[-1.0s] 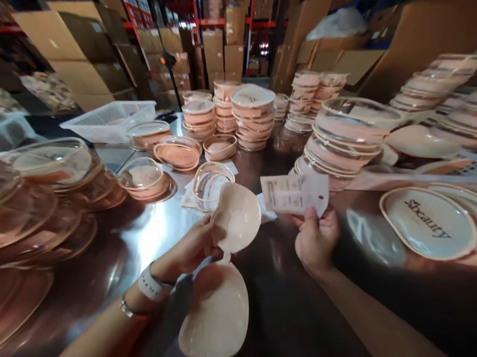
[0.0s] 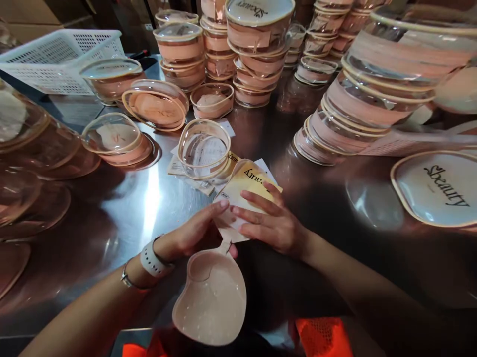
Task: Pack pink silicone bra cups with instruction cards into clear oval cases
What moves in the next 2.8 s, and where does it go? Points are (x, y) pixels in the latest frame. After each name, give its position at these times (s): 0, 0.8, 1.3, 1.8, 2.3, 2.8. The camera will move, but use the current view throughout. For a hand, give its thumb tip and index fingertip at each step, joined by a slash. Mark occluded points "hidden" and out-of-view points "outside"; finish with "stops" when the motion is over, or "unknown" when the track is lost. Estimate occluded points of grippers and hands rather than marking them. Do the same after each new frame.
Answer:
pink silicone bra cup pair: (222, 248) (251, 187) (262, 185) (273, 183) (252, 212) (232, 231)
instruction packet with yellow card: (244, 198) hidden hidden (238, 209) hidden hidden
clear oval case: (204, 149) (204, 149) (198, 152) (169, 155) (219, 214) (223, 247)
left hand: (234, 202)/(241, 222) (237, 210)/(253, 204) (202, 168)/(200, 159) (181, 167)/(189, 164) (210, 216)/(218, 188) (231, 236)/(228, 206)
right hand: (247, 228)/(240, 230) (274, 216)/(239, 184) unknown

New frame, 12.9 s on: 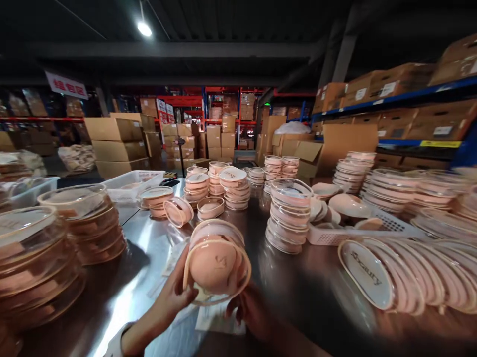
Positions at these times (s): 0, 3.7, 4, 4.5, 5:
clear oval case: (218, 262) (191, 264) (190, 237) stops
pink silicone bra cup pair: (216, 265) (242, 264) (238, 261) (211, 310) (213, 318)
left hand: (198, 285)/(194, 245) (161, 244)/(175, 244) (193, 265)/(186, 250) (200, 283)/(206, 281) (199, 280)/(200, 284)
right hand: (235, 275)/(221, 282) (245, 266)/(250, 261) (246, 261)/(247, 255) (225, 296)/(224, 275) (231, 282)/(230, 305)

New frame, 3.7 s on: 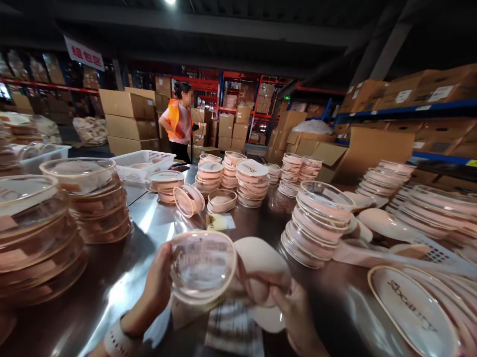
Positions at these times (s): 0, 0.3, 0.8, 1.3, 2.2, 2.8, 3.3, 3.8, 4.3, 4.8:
clear oval case: (201, 266) (203, 234) (202, 230) stops
pink silicone bra cup pair: (261, 276) (257, 272) (224, 329) (228, 342) (217, 312) (213, 334) (212, 339) (210, 338) (210, 336) (209, 331)
white instruction packet: (233, 329) (233, 329) hidden hidden (258, 286) (251, 309) (234, 301) (231, 298) (230, 291) (227, 283)
left hand: (171, 238)/(185, 239) (206, 270)/(197, 248) (214, 294)/(218, 290) (211, 288)/(210, 291) (214, 286)/(217, 279) (207, 281)/(226, 331) (218, 293)/(231, 339) (219, 305)/(229, 319) (218, 301)/(231, 318) (217, 293)/(229, 309)
right hand: (267, 280)/(270, 273) (271, 277)/(267, 266) (242, 314)/(239, 286) (253, 303)/(246, 327) (251, 305)/(240, 301) (261, 300)/(252, 292) (245, 312)/(233, 298) (237, 329)/(231, 323) (240, 318)/(232, 320) (239, 343)/(228, 353)

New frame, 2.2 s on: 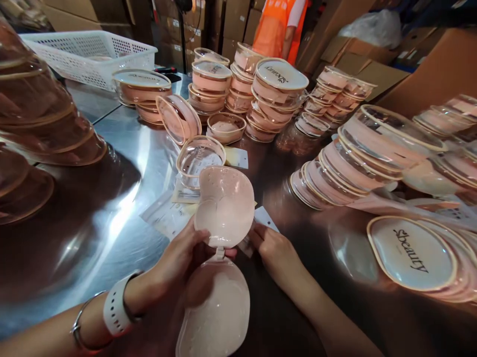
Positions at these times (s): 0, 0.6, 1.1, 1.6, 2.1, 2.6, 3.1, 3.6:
pink silicone bra cup pair: (221, 253) (217, 280) (215, 284) (212, 277) (213, 275) (211, 273) (219, 280) (231, 280)
white instruction packet: (262, 221) (260, 252) (240, 240) (236, 236) (235, 230) (233, 223) (239, 231) (238, 229)
left hand: (218, 230)/(221, 218) (209, 224)/(232, 275) (223, 240)/(237, 280) (223, 247)/(235, 260) (223, 243)/(237, 258) (221, 237)/(234, 250) (226, 247)/(249, 251) (224, 249)/(242, 243)
right hand: (254, 237)/(243, 232) (275, 247)/(267, 241) (253, 253)/(239, 239) (244, 269)/(236, 263) (248, 261)/(238, 261) (246, 286)/(232, 287) (247, 277)/(240, 272) (254, 264)/(247, 261)

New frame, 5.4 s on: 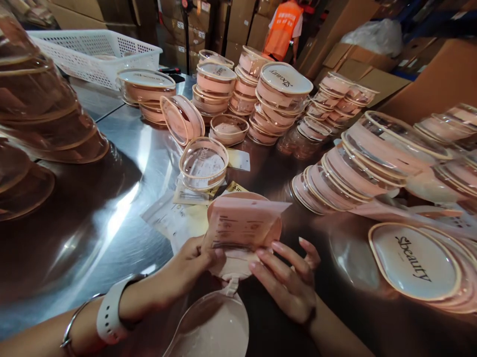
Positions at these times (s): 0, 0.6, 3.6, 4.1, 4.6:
pink silicone bra cup pair: (233, 284) (236, 283) (256, 288) (242, 251) (236, 248)
white instruction packet: (243, 230) (225, 227) hidden hidden (206, 193)
left hand: (231, 249)/(233, 263) (232, 253)/(238, 253) unknown
right hand: (260, 260)/(250, 263) (226, 283)/(218, 281) (271, 290)/(270, 294) (278, 267)/(227, 258) (269, 269)/(227, 256)

